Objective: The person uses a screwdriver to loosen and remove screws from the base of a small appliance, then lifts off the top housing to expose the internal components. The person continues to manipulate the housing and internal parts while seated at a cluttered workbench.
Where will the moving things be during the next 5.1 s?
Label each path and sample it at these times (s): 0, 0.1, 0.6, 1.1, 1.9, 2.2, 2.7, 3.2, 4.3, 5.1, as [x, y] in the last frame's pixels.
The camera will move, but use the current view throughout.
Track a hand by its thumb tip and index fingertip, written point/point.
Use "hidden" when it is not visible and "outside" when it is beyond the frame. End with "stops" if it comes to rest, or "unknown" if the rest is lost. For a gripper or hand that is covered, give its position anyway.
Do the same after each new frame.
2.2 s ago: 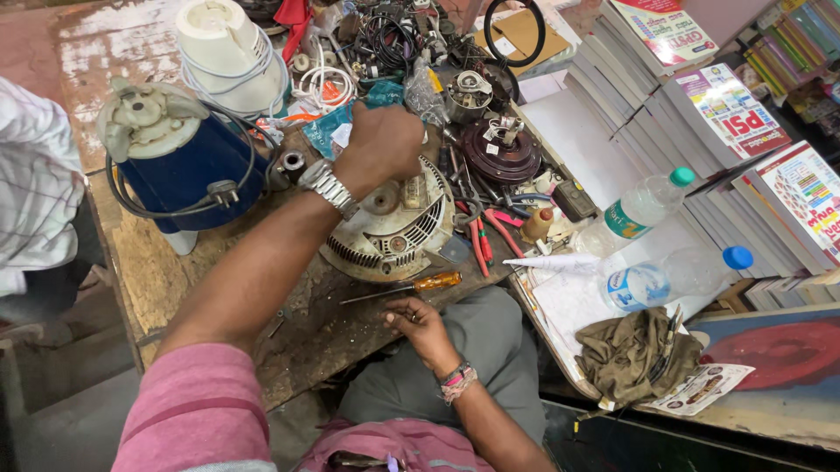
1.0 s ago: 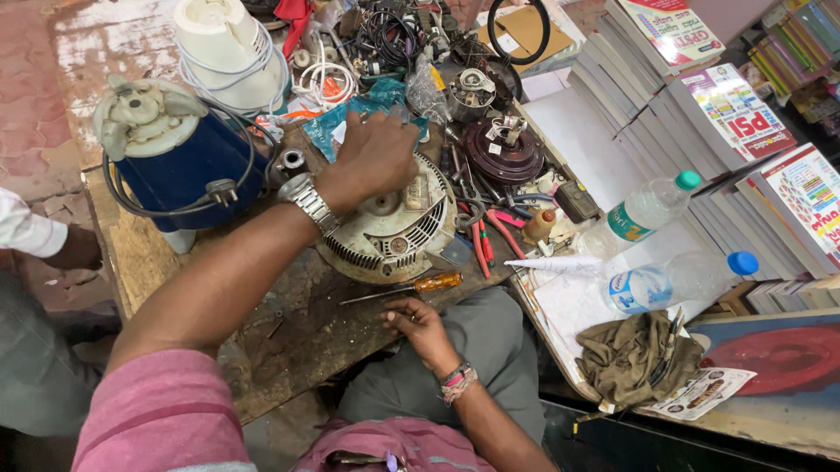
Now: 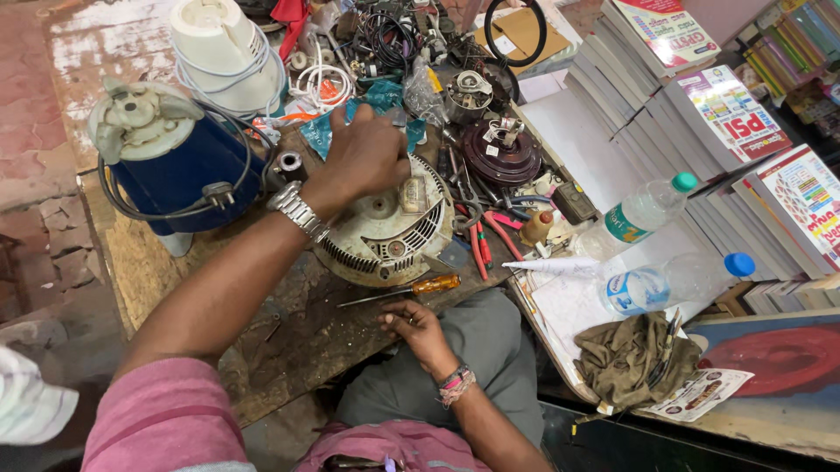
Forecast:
left hand: [397, 168]/[394, 164] [394, 170]/[390, 170] [396, 154]/[396, 145] [398, 166]/[389, 159] [394, 171]/[396, 169] [393, 159]/[389, 147] [403, 165]/[396, 151] [401, 163]/[400, 157] [402, 167]/[400, 160] [398, 161]/[398, 151]

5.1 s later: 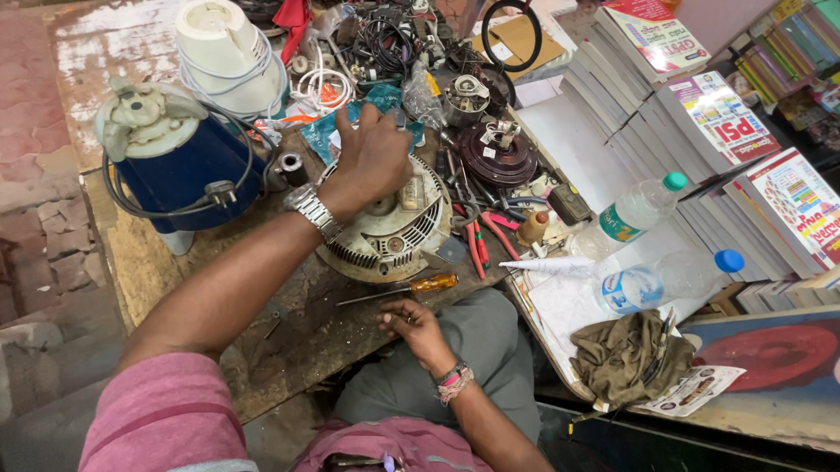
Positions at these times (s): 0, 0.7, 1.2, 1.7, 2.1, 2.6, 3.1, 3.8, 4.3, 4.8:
left hand: [396, 162]/[397, 154] [406, 160]/[407, 154] [408, 153]/[416, 140] [403, 167]/[405, 156] [399, 161]/[396, 160] [401, 159]/[390, 156] [400, 170]/[394, 161] [397, 153]/[396, 145] [397, 167]/[392, 160] [401, 164]/[399, 157]

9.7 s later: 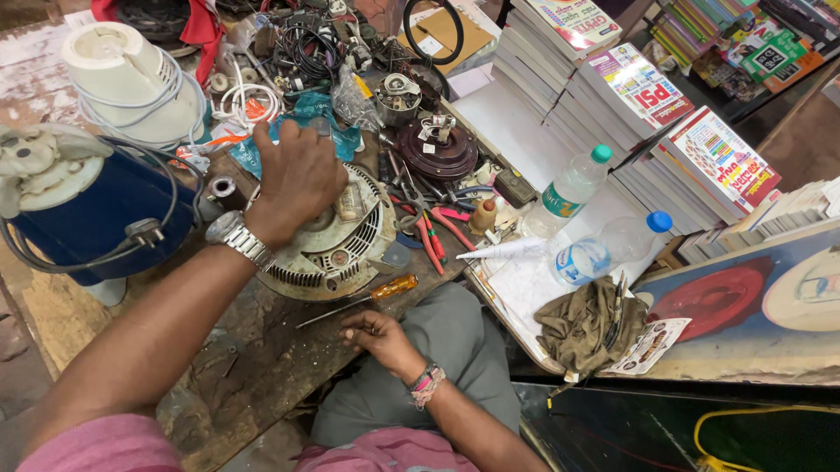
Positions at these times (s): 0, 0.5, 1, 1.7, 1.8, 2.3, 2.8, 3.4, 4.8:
left hand: [333, 163]/[323, 156] [333, 176]/[326, 170] [338, 162]/[324, 158] [338, 170]/[324, 164] [339, 167]/[324, 169] [331, 180]/[326, 170] [336, 165]/[326, 158] [332, 173]/[321, 166] [335, 175]/[329, 167]

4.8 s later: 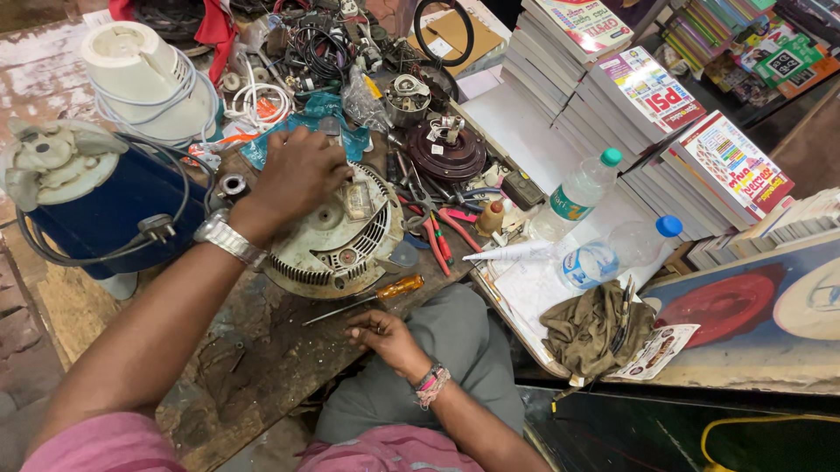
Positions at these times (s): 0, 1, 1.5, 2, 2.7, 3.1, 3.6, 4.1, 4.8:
cream vented appliance base cover: [335, 231] [335, 231] [335, 231] [335, 231] [335, 231] [331, 221] [338, 209] [356, 179] [395, 184]
left hand: [345, 174]/[338, 166] [342, 177]/[337, 166] [325, 155]/[302, 158] [221, 308]/[220, 304] [216, 279]/[191, 247] [257, 254]/[235, 225] [263, 215]/[240, 191] [303, 144]/[280, 125] [382, 169]/[368, 116]
right hand: [353, 329]/[347, 322] [352, 328]/[346, 320] [350, 328]/[344, 320] [360, 336]/[354, 326] [363, 331]/[356, 323] [361, 326]/[356, 317] [421, 262]/[440, 233] [441, 226]/[449, 212] [441, 267]/[451, 248]

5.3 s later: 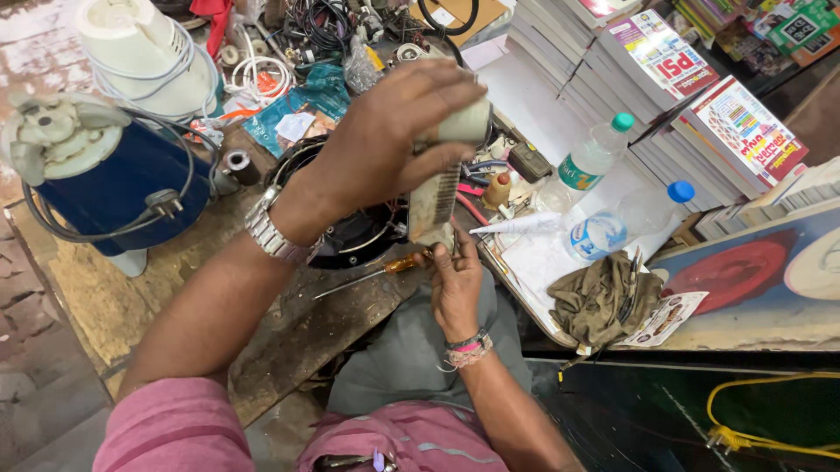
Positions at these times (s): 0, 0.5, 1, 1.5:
cream vented appliance base cover: [440, 164] [429, 122] [412, 120] [400, 123]
left hand: [469, 160]/[479, 89] [376, 94]/[345, 20] [272, 172]/[258, 149] [266, 173]/[278, 165]
right hand: [437, 245]/[449, 217] [463, 210]/[460, 194] [484, 176]/[472, 166] [478, 139]/[467, 145]

